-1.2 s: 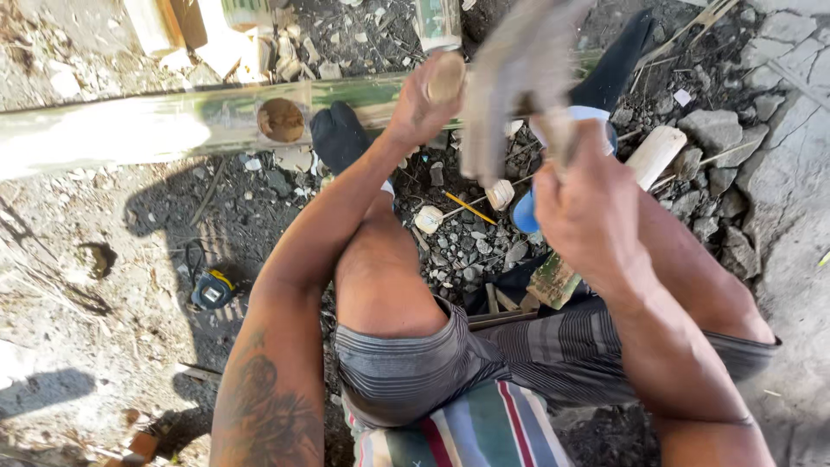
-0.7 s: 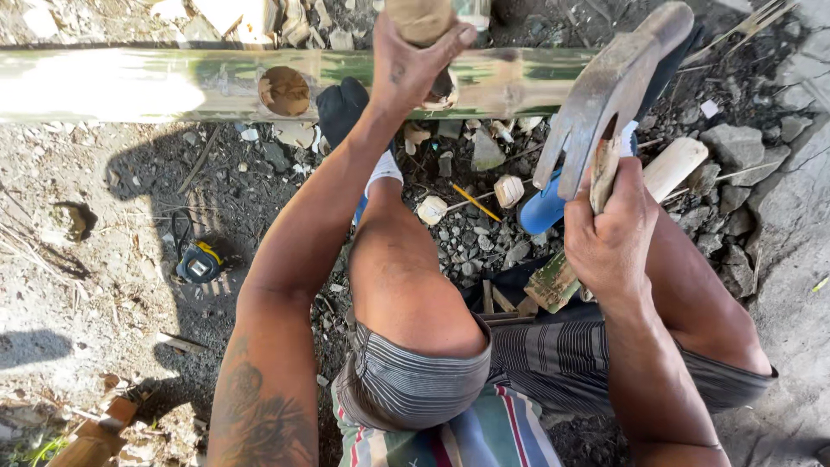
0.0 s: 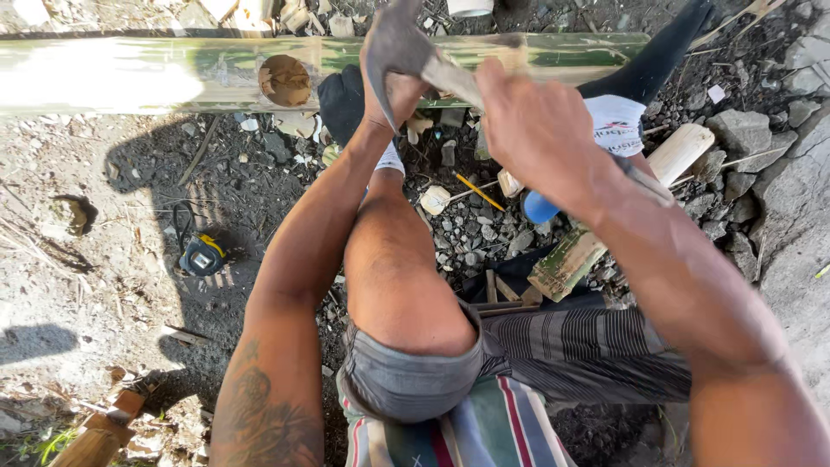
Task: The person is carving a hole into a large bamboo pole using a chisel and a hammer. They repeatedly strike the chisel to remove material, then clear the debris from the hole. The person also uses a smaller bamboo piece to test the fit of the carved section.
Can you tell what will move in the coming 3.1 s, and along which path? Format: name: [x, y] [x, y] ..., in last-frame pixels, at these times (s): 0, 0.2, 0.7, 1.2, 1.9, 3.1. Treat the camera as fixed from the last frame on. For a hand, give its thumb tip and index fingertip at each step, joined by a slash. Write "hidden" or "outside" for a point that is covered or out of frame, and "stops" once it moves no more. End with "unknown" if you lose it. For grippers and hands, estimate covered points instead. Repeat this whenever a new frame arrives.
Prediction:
claw hammer with wooden handle: [447, 75] [418, 28] [455, 9] [530, 66] [542, 111] [567, 85]
chisel with wooden handle: [403, 47] [396, 56] [431, 56] [429, 68] [473, 53] [370, 53]
left hand: [438, 54]/[424, 36] [438, 57]/[425, 42] [464, 76]/[450, 46] [461, 90]/[452, 54] [492, 99]/[496, 58] [377, 26]/[363, 22]
right hand: [489, 102]/[501, 71] [490, 89]/[510, 62] [526, 94]/[545, 65] [533, 127]/[550, 94] [533, 151]/[535, 146] [546, 127]/[554, 120]

